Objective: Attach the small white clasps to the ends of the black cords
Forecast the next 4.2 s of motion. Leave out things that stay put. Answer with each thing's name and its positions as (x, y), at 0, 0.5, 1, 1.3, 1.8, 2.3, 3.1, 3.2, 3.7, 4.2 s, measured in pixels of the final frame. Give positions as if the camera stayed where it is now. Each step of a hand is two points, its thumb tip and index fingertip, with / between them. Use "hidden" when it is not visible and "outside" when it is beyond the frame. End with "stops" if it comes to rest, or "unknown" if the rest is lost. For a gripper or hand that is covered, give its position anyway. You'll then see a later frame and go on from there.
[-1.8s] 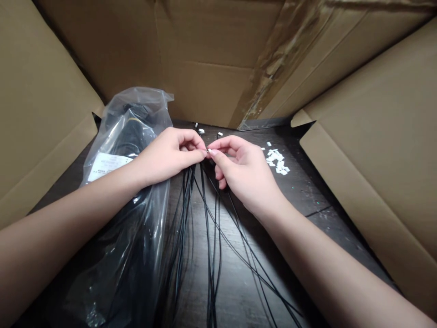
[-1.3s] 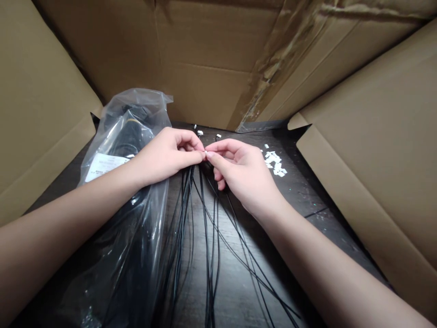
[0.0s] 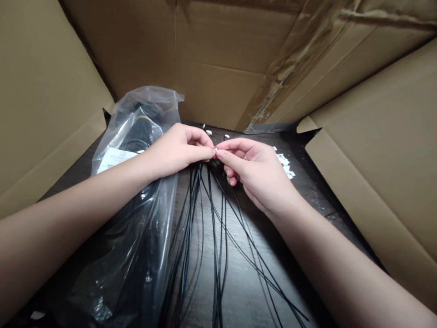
bunch of thin black cords: (203, 214) (204, 215) (202, 217) (203, 217) (203, 219) (202, 220) (199, 206) (199, 209) (200, 221) (203, 222)
left hand: (216, 153)/(213, 157) (216, 154)/(213, 158) (214, 154)/(212, 158) (212, 155)/(211, 159) (211, 155)/(211, 159) (213, 155)/(211, 159) (209, 150)/(208, 155) (209, 150)/(208, 155) (205, 150)/(208, 152) (209, 152)/(209, 154)

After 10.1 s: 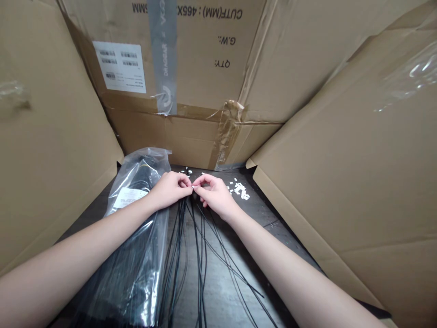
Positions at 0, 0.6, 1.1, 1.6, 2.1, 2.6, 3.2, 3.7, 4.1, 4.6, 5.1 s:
bunch of thin black cords: (189, 241) (189, 240) (189, 239) (189, 239) (188, 236) (186, 237) (185, 223) (184, 235) (187, 236) (189, 229) (190, 228)

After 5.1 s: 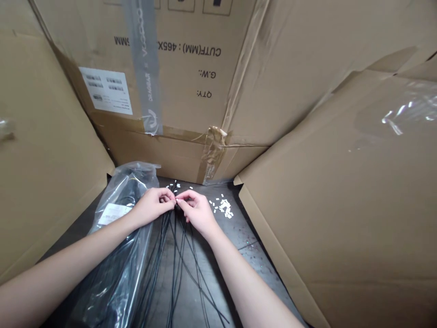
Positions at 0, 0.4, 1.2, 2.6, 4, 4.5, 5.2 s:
bunch of thin black cords: (170, 249) (169, 254) (172, 238) (172, 231) stops
small white clasp: (177, 200) (177, 201) (174, 188) (174, 180) stops
left hand: (177, 203)/(176, 205) (176, 203)/(177, 205) (173, 189)/(172, 191) (174, 184)/(172, 188) stops
right hand: (177, 200)/(176, 201) (176, 202)/(179, 202) (173, 185)/(175, 186) (174, 181)/(175, 180) stops

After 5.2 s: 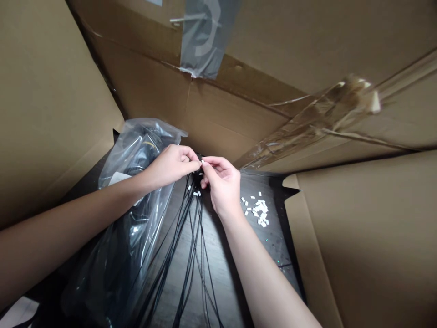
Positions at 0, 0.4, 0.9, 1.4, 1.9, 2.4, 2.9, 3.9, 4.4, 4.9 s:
left hand: (199, 165)/(196, 169) (198, 165)/(195, 169) (200, 163)/(198, 169) (201, 165)/(198, 170) (202, 164)/(199, 167) (203, 161)/(202, 163) (202, 162)/(201, 165) (201, 166)/(204, 165) (197, 164)/(208, 166) (200, 165)/(204, 168)

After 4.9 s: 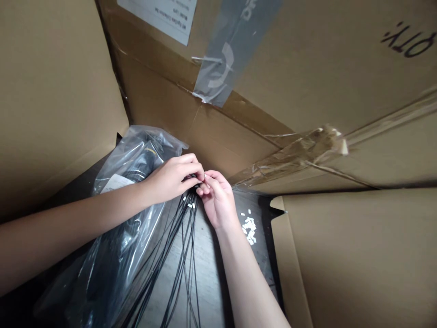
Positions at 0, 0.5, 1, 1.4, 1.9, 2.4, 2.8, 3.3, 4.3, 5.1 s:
small white clasp: (206, 176) (205, 176) (201, 176) stops
left hand: (198, 178)/(202, 182) (199, 182)/(200, 183) (197, 179)/(195, 180) (194, 180)/(194, 180) (192, 181)/(192, 182) (193, 180)/(193, 181) (196, 179)/(195, 181) stops
right hand: (205, 175)/(206, 175) (204, 175)/(206, 173) (200, 177)/(201, 174) (198, 178)/(199, 175) (196, 179)/(198, 176) (196, 178)/(198, 176) (198, 178)/(200, 176) stops

